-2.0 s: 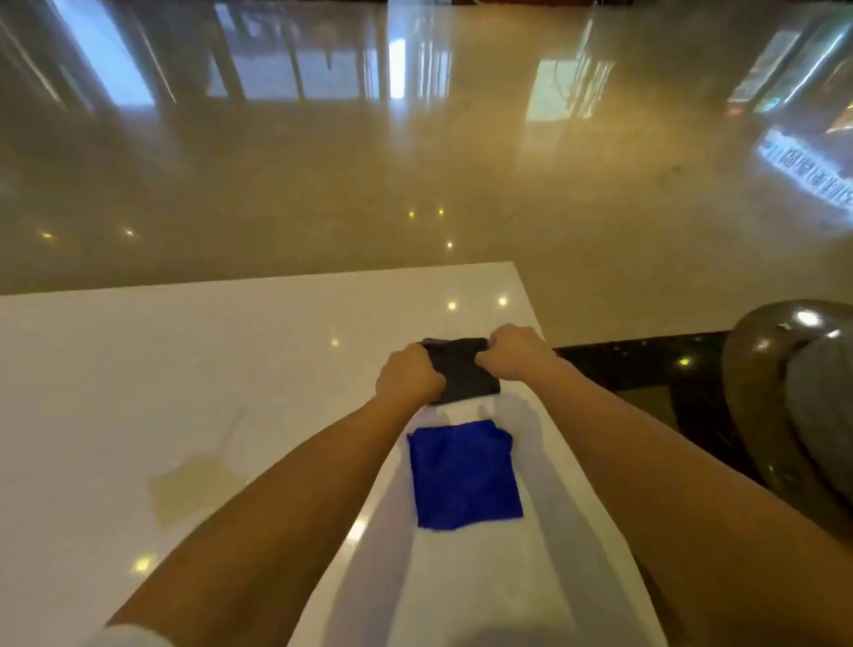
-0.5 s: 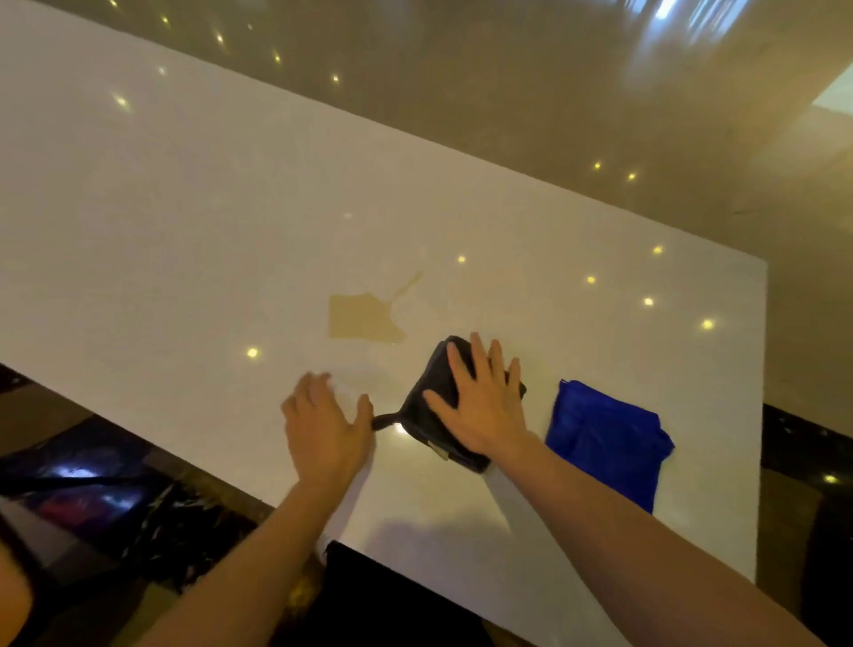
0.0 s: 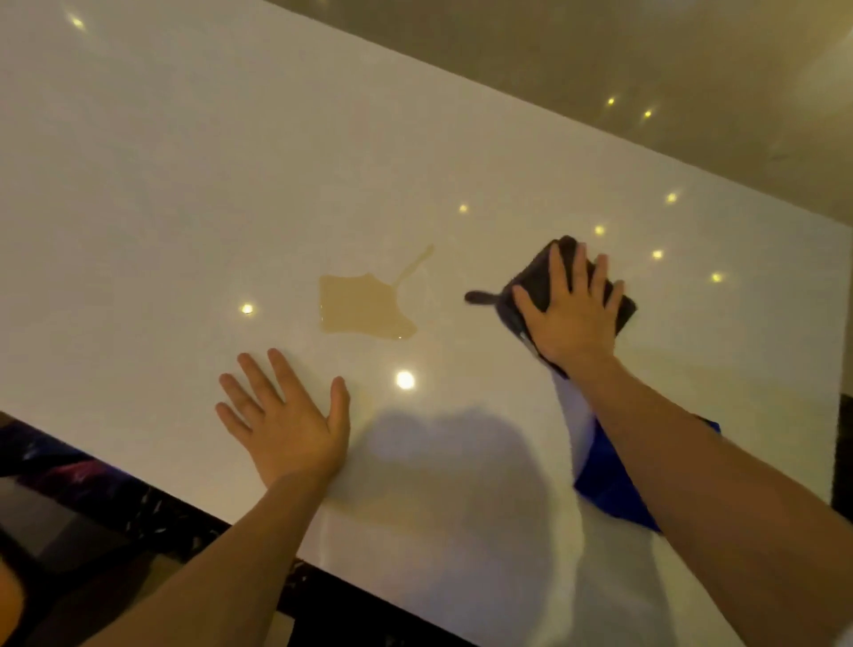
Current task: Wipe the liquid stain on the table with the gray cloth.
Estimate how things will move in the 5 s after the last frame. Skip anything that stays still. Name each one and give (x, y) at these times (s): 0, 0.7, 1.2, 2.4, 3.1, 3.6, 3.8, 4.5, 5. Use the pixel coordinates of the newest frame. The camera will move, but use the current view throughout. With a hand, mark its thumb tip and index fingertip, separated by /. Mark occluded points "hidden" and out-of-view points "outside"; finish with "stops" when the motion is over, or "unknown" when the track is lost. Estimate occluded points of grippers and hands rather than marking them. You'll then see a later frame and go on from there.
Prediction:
dark gray cloth: (565, 306) (463, 333) (384, 333) (377, 279) (374, 425) (380, 372) (389, 359) (399, 289) (344, 336)
left hand: (335, 383)/(269, 357) (331, 380)/(265, 354) (250, 312)/(200, 298) (258, 312)/(208, 298) (261, 316)/(210, 302) (261, 314)/(210, 299) (261, 312)/(211, 298) (261, 316)/(208, 299) (218, 312)/(222, 297)
right hand: (514, 294)/(552, 253) (440, 304)/(446, 284) (323, 347)/(340, 294) (350, 236)/(342, 239) (333, 467)/(304, 408) (322, 391)/(328, 326) (340, 384)/(330, 324) (345, 287)/(376, 244) (280, 332)/(325, 286)

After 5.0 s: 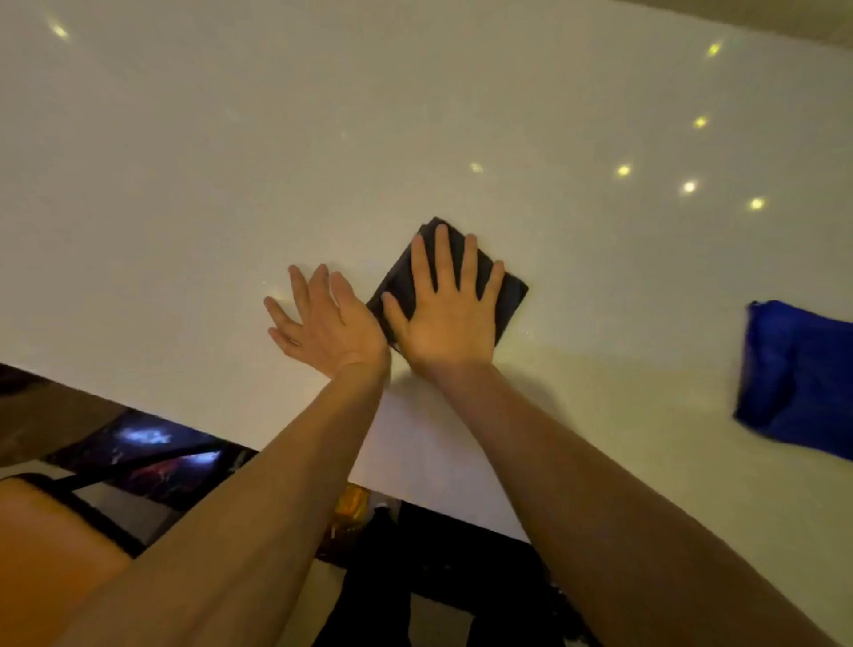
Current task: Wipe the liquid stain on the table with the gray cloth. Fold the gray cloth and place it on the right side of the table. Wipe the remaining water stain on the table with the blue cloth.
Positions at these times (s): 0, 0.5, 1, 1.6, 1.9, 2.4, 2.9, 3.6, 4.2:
dark gray cloth: (446, 293) (445, 442) (575, 400) (802, 215) (810, 212) stops
blue cloth: (806, 379) (806, 379) (806, 379) (806, 379) (790, 377) (680, 344) (536, 408) (442, 436) (455, 302)
left hand: (332, 279)/(322, 267) (389, 450)/(373, 418) (586, 362)/(599, 359) (828, 190)/(775, 143) (805, 315)/(751, 300) (659, 319)/(642, 292) (366, 291)/(314, 251) (366, 286)/(317, 246) (351, 276)/(317, 246)
right hand: (391, 294)/(426, 241) (383, 477)/(425, 402) (649, 447)/(618, 421) outside outside (739, 337)/(765, 307) (459, 415)/(483, 357) (397, 464)/(375, 407) (397, 309)/(396, 260)

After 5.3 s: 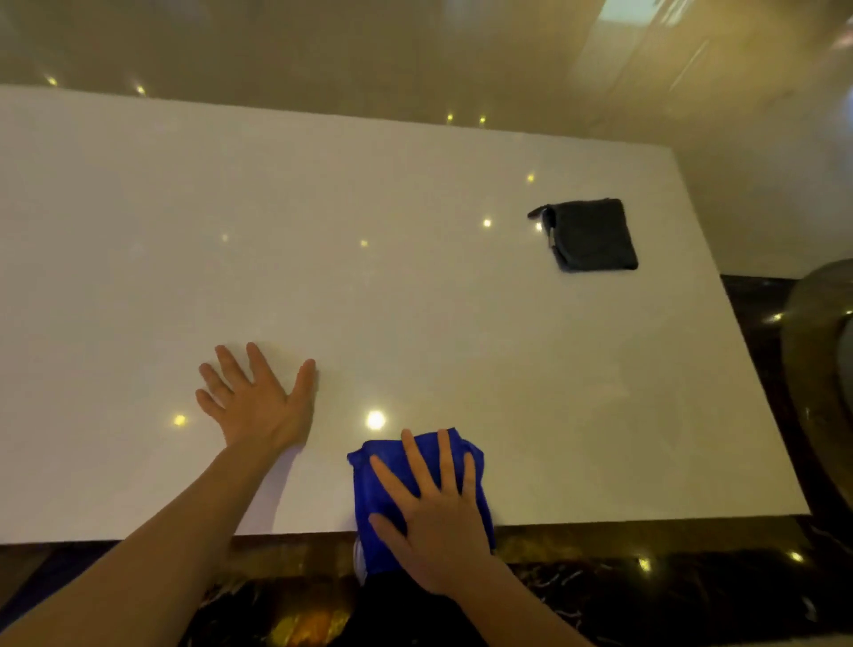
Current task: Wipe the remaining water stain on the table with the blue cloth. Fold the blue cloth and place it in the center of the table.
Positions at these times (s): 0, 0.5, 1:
blue cloth: (421, 500) (480, 461) (619, 342)
left hand: (312, 362)/(255, 345) (460, 450)/(467, 433) (594, 336)/(570, 316)
right hand: (373, 517)/(380, 463) (499, 453)/(510, 433) (649, 332)/(655, 308)

